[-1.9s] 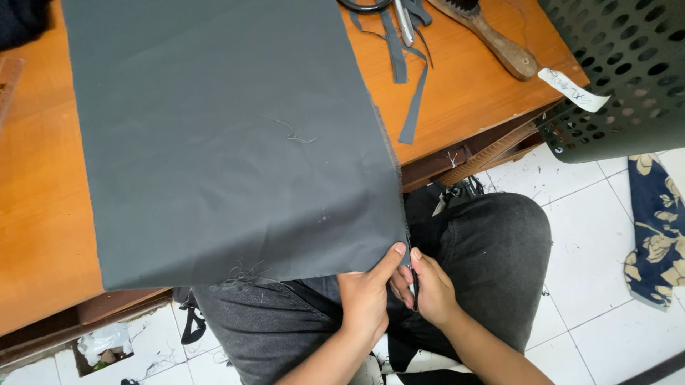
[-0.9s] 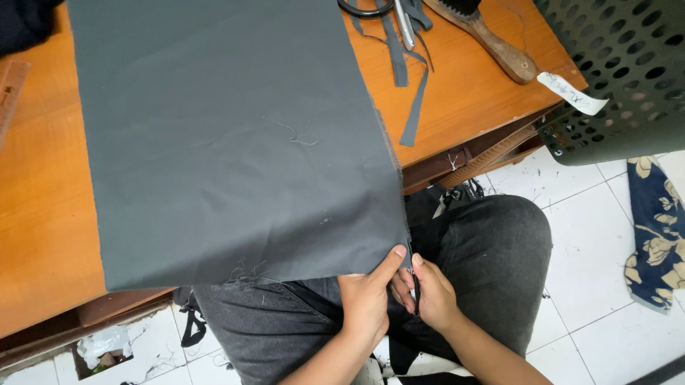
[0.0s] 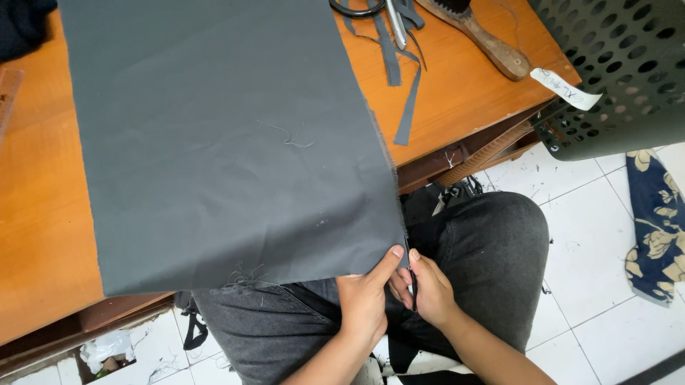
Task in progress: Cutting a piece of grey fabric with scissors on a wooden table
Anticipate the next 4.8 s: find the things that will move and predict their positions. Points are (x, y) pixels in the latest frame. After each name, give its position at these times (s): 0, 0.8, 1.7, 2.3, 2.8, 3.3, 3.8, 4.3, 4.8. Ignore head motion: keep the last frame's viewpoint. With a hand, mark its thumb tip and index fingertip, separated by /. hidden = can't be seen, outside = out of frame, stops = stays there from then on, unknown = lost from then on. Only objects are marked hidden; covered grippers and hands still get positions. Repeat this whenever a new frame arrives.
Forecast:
left hand: (400, 246)/(399, 261) (399, 248)/(398, 265) (400, 249)/(399, 260) (401, 250)/(399, 265) (402, 251)/(400, 263) (396, 248)/(402, 265) (394, 250)/(395, 273) stops
right hand: (410, 251)/(407, 288) (408, 248)/(404, 291) (411, 251)/(407, 289) (411, 249)/(407, 292) (412, 247)/(409, 294) (424, 251)/(404, 287) (408, 257)/(394, 291) (406, 253)/(395, 284) (407, 251)/(397, 289)

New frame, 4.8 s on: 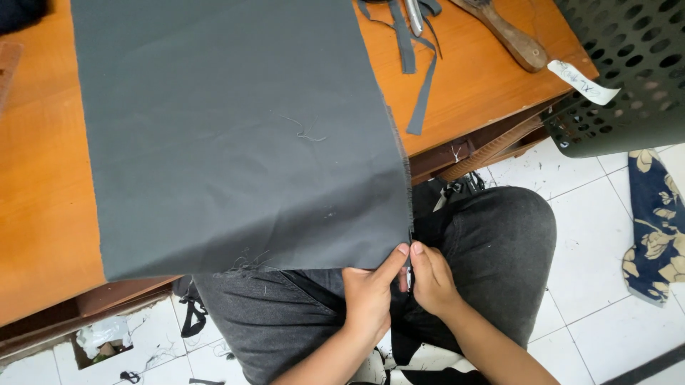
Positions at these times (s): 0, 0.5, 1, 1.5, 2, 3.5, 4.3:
large grey fabric sheet: (243, 121) (243, 122) (242, 122) (242, 122) (240, 122) (238, 95) (197, 86)
small black thread snips: (411, 263) (412, 262) (411, 262) (412, 263) (410, 263) (437, 243) (433, 190)
left hand: (406, 246)/(401, 266) (405, 246)/(403, 269) (405, 247)/(405, 270) (405, 248)/(405, 272) (403, 250)/(400, 274) (277, 202)/(276, 167) (181, 104)/(145, 65)
right hand: (416, 243)/(404, 281) (417, 242)/(406, 281) (417, 244)/(406, 282) (418, 243)/(408, 283) (417, 242)/(405, 284) (400, 241)/(429, 250) (390, 194)/(422, 204)

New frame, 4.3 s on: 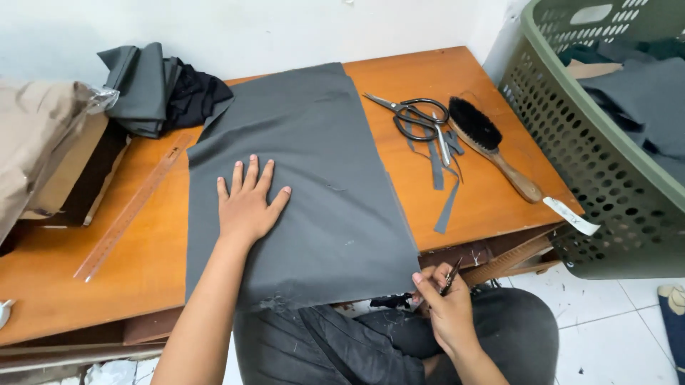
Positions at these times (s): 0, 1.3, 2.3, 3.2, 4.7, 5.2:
small black thread snips: (451, 278) (445, 278) (450, 268) (436, 274) stops
left hand: (287, 189)/(269, 162) (392, 291)/(379, 278) (413, 252)/(418, 269) (415, 255)/(410, 283) (418, 257)/(418, 273) (419, 257)/(419, 277)
right hand: (416, 276)/(441, 288) (459, 284)/(434, 288) (451, 249)/(437, 275) (434, 256)/(430, 294) (437, 259)/(434, 288) (437, 258)/(434, 287)

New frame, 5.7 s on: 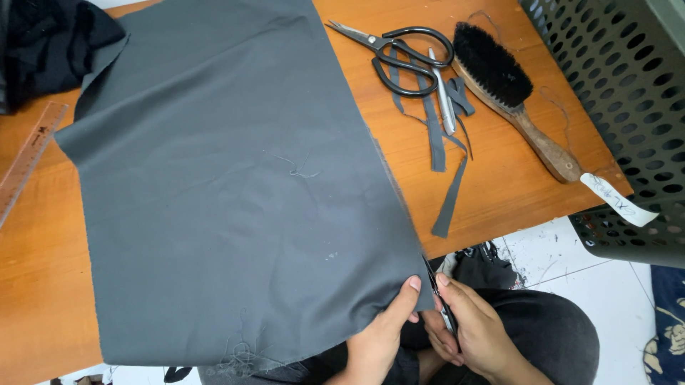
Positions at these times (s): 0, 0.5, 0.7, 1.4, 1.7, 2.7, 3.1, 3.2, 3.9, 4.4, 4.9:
left hand: (414, 276)/(416, 304) (415, 279)/(415, 301) (416, 279)/(418, 300) (417, 283)/(416, 303) (417, 283)/(415, 309) (419, 288)/(414, 317) (419, 290)/(413, 324) (419, 289)/(412, 325) (419, 292)/(412, 315) (420, 295)/(413, 323) (423, 296)/(424, 324)
right hand: (438, 276)/(435, 317) (438, 276)/(434, 317) (438, 275)/(435, 316) (439, 275)/(417, 320) (437, 274)/(416, 318) (438, 275)/(425, 320) (437, 276)/(424, 319) (437, 275)/(426, 318) (438, 273)/(421, 320) (435, 272)/(434, 312) (437, 274)/(436, 319)

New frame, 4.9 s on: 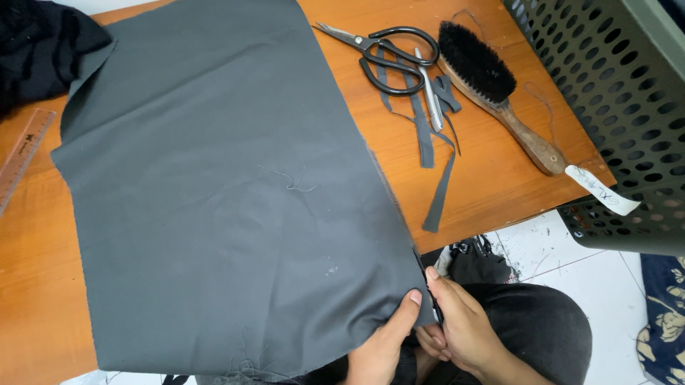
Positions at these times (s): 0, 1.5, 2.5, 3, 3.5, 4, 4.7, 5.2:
large grey fabric sheet: (234, 178) (237, 180) (237, 183) (237, 184) (238, 185) (239, 185) stops
left hand: (415, 291)/(417, 319) (417, 299)/(420, 314) (424, 305)/(438, 335) (419, 308)/(427, 316) (421, 311)/(425, 307) (421, 313)/(407, 286) (423, 317)/(410, 294) (426, 321)/(405, 295)

